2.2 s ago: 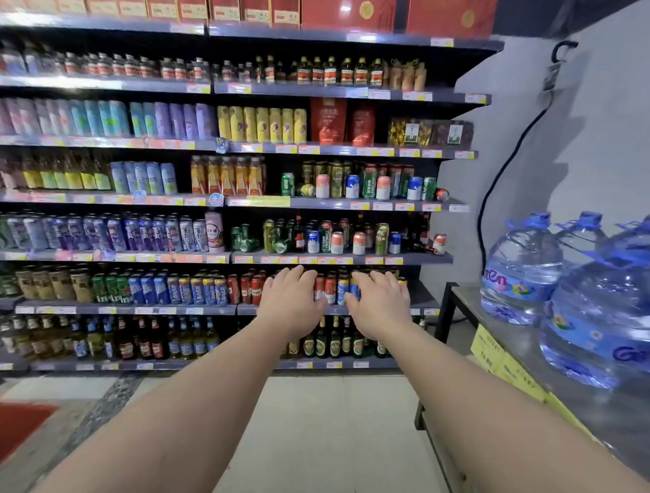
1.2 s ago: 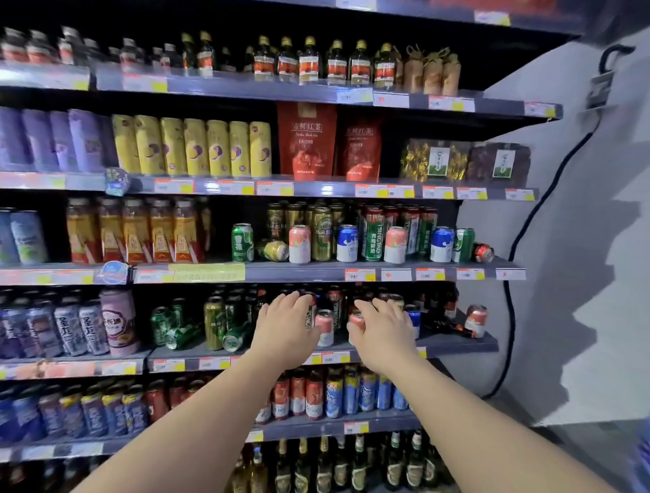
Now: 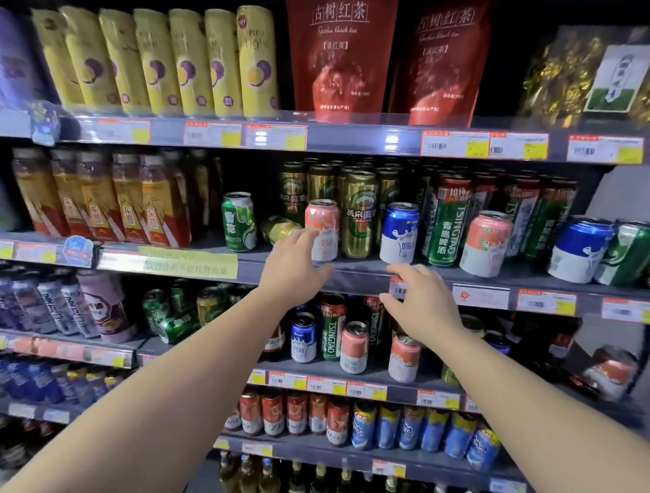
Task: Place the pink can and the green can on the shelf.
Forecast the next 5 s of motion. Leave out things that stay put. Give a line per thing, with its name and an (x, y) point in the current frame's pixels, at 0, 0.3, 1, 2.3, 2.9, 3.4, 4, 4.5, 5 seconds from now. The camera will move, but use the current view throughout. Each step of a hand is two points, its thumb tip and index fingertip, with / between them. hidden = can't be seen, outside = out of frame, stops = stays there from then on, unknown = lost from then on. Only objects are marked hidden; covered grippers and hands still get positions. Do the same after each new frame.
pink and white can: (322, 230) (322, 230) (321, 221) (378, 342) (427, 341) (398, 352) hidden hidden (379, 343)
pink and white can: (485, 244) (485, 244) (485, 244) (485, 244) (485, 244) (519, 259) (438, 363) (436, 354) (441, 353)
pink and white can: (404, 357) (404, 357) (404, 357) (404, 357) (404, 357) (404, 357) (411, 347) stops
left hand: (331, 259)/(315, 225) (326, 226)/(311, 197) (336, 223)/(313, 196) (399, 352)/(384, 333) (444, 324)/(433, 310) (412, 350)/(402, 324) (385, 363)/(409, 334) (392, 366)/(400, 333) (440, 363)/(433, 337)
right hand: (383, 289)/(388, 263) (360, 256)/(369, 236) (360, 216)/(366, 197) (407, 372)/(408, 352) (484, 257)/(511, 239) (492, 284)/(510, 264) (423, 375)/(444, 365) (427, 369)/(448, 360) (454, 340)/(482, 341)

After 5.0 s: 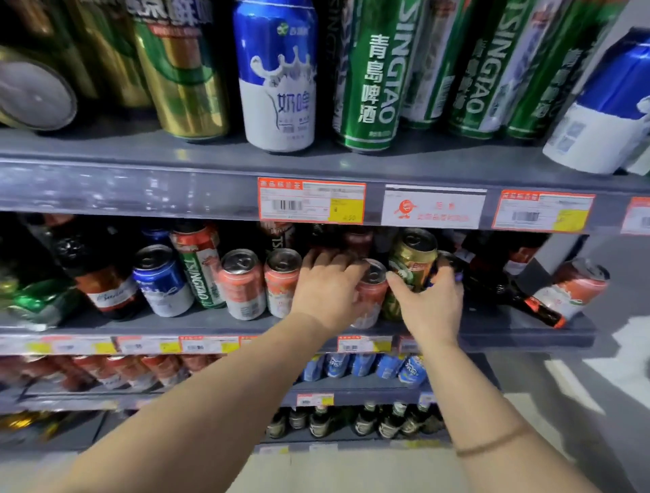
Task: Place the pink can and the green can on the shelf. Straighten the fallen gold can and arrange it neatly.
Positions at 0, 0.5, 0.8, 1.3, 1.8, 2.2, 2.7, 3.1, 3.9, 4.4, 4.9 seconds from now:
tall gold beer can: (411, 266) (406, 281) (410, 301) (277, 330) (228, 335) (191, 299) outside outside outside stops
green and red Tsingtao can: (200, 264) (200, 264) (200, 264) (200, 261) (193, 266) (138, 271) outside outside (236, 3) (510, 37) (488, 49)
left hand: (368, 305)/(361, 268) (350, 287)/(329, 250) (273, 273)/(242, 238) (216, 253)/(169, 238) (214, 251)/(171, 242) (166, 266)/(118, 218) outside outside outside (289, 111)/(262, 84) (65, 82)/(19, 51)
right hand: (389, 272)/(427, 268) (391, 270)/(429, 270) (394, 288)/(440, 276) (283, 320)/(340, 277) (254, 329)/(298, 276) (221, 296)/(253, 246) outside outside (163, 115)/(266, 30) (435, 80)/(498, 67) (322, 70)/(388, 12)

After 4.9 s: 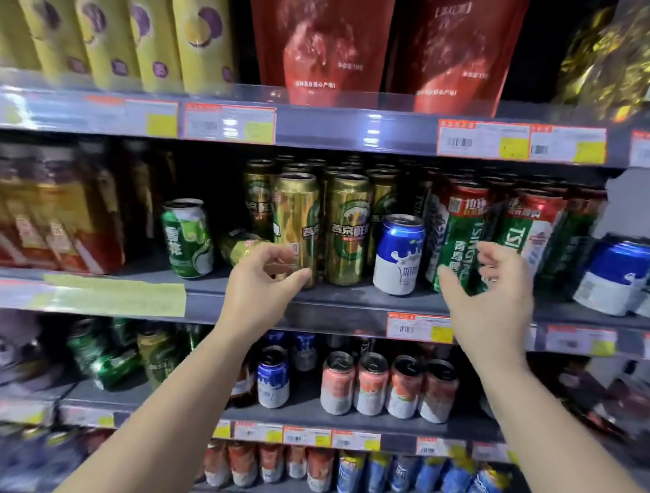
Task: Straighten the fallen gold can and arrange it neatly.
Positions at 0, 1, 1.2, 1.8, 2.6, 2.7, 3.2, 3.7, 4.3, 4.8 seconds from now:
tall gold beer can: (241, 247) (223, 254) (230, 252) (220, 240) (223, 231) (223, 233) (235, 226) (265, 225) (260, 223) (261, 231)
green Snow beer can: (188, 238) (188, 238) (183, 233) (168, 233) (160, 230) stops
left hand: (309, 269)/(295, 257) (185, 255)/(162, 247) (192, 257)/(154, 226) (175, 253)/(148, 241) (167, 244)/(136, 216) (172, 245)/(150, 221) (236, 246)/(222, 227) (256, 269)/(231, 245) (262, 263)/(229, 237) (221, 243)/(197, 220)
right hand: (441, 270)/(473, 247) (206, 263)/(235, 228) (195, 264)/(250, 235) (183, 263)/(233, 223) (184, 222)/(231, 193) (184, 226)/(232, 195) (220, 227)/(243, 213) (283, 262)/(313, 257) (281, 261)/(317, 251) (334, 254)/(369, 237)

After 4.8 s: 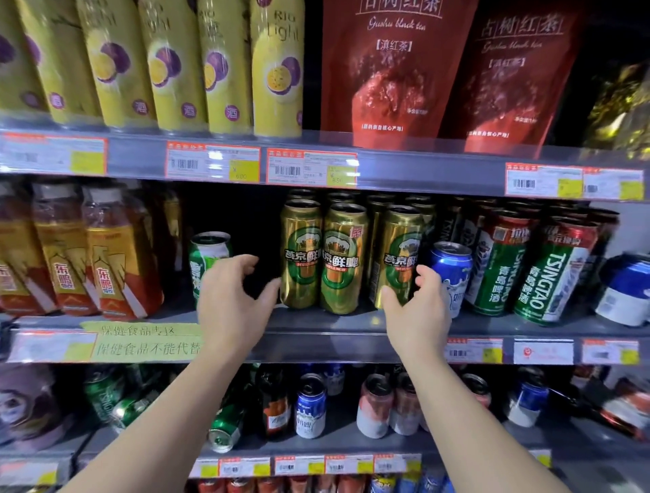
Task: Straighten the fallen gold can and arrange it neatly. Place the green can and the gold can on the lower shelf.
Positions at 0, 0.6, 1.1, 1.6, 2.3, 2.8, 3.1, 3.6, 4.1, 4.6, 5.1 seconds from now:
tall gold beer can: (398, 256) (386, 258) (374, 248) stops
green Snow beer can: (209, 262) (216, 267) (224, 331) (319, 458) (355, 428) (289, 450) (214, 473) (141, 445) (175, 402) (196, 397) (196, 397)
tall gold beer can: (191, 408) (191, 408) (191, 408) (191, 408) (191, 408) (191, 408) (191, 408) (187, 395) (213, 446) (271, 444) (292, 423)
green Snow beer can: (225, 427) (225, 427) (225, 427) (225, 427) (225, 427) (225, 427) (225, 427) (225, 427) (225, 427) (225, 427) (233, 404)
left hand: (277, 279)/(250, 257) (248, 285)/(219, 293) (255, 366)/(240, 326) outside/(315, 444) (363, 456)/(342, 421) (302, 474)/(280, 434) outside/(209, 459) (165, 464)/(136, 435) (194, 420)/(174, 399) (245, 437)/(208, 420) (250, 402)/(217, 402)
right hand: (387, 283)/(418, 265) (372, 288)/(406, 275) (307, 372)/(321, 346) (314, 489)/(324, 442) (348, 452)/(361, 419) (283, 480)/(298, 437) (238, 471)/(252, 431) (167, 402)/(202, 396) (201, 491)/(217, 439) (252, 469)/(274, 422) (271, 437)/(302, 393)

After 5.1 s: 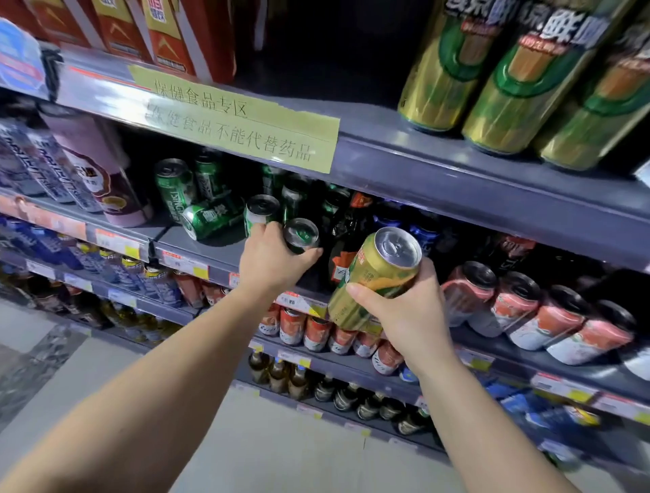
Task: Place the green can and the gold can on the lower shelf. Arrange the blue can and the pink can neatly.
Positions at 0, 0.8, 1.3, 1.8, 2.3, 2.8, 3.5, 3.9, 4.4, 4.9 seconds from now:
pink and white can: (505, 304) (505, 304) (505, 304) (505, 304) (505, 304) (505, 304) (505, 304) (505, 304) (510, 305) (541, 319)
pink and white can: (591, 332) (591, 332) (591, 332) (591, 332) (591, 332) (591, 332) (591, 332) (601, 331) (614, 330) (636, 332)
pink and white can: (466, 293) (466, 293) (466, 293) (466, 293) (466, 293) (466, 293) (466, 293) (466, 293) (466, 285) (496, 294)
tall gold beer can: (374, 278) outside outside outside outside stops
blue and white can: outside outside outside outside outside (446, 319) (418, 281) stops
left hand: (319, 246)/(284, 235) outside outside outside outside (488, 348)/(460, 293) (445, 298)/(415, 275) (578, 296)/(556, 275) (507, 337)/(516, 287) (528, 334)/(536, 294)
right hand: (345, 285)/(389, 252) outside outside outside outside (450, 360)/(466, 325) (486, 349)/(480, 332) (594, 344)/(589, 332) (568, 350)/(585, 306) (584, 329)/(592, 308)

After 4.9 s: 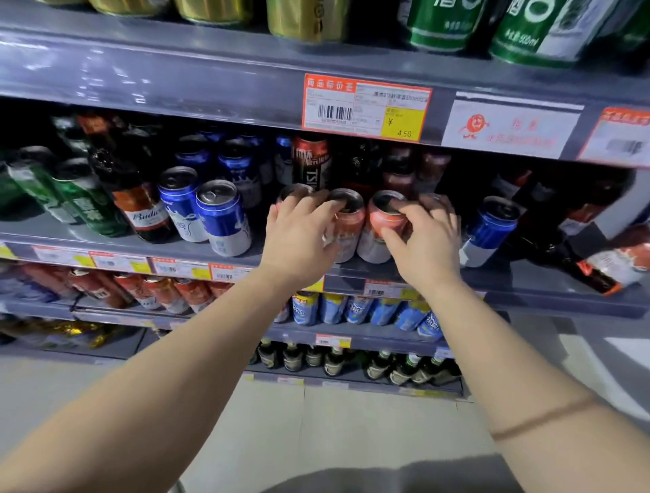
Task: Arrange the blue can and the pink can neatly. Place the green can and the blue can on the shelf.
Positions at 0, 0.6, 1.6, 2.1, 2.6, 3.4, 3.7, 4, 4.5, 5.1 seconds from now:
pink and white can: (344, 225) (375, 227) stops
pink and white can: (432, 219) (455, 233) stops
pink and white can: (295, 208) hidden (332, 224) (332, 224) (332, 224) (332, 224) (332, 224) (332, 224) hidden hidden
pink and white can: (383, 227) (371, 228) (412, 229) stops
green and red Tsingtao can: (312, 163) (310, 163) (262, 199) outside outside outside stops
green Snow beer can: outside outside outside outside outside outside outside outside (446, 233) (355, 237)
left hand: (333, 242)/(336, 200) (320, 176)/(288, 161) (301, 226)/(276, 167) outside outside outside outside outside (517, 242)/(458, 157) (399, 243)/(348, 180)
right hand: (384, 226)/(395, 205) (387, 213)/(390, 201) (284, 258)/(312, 180) (610, 87)/outside outside outside outside outside outside outside

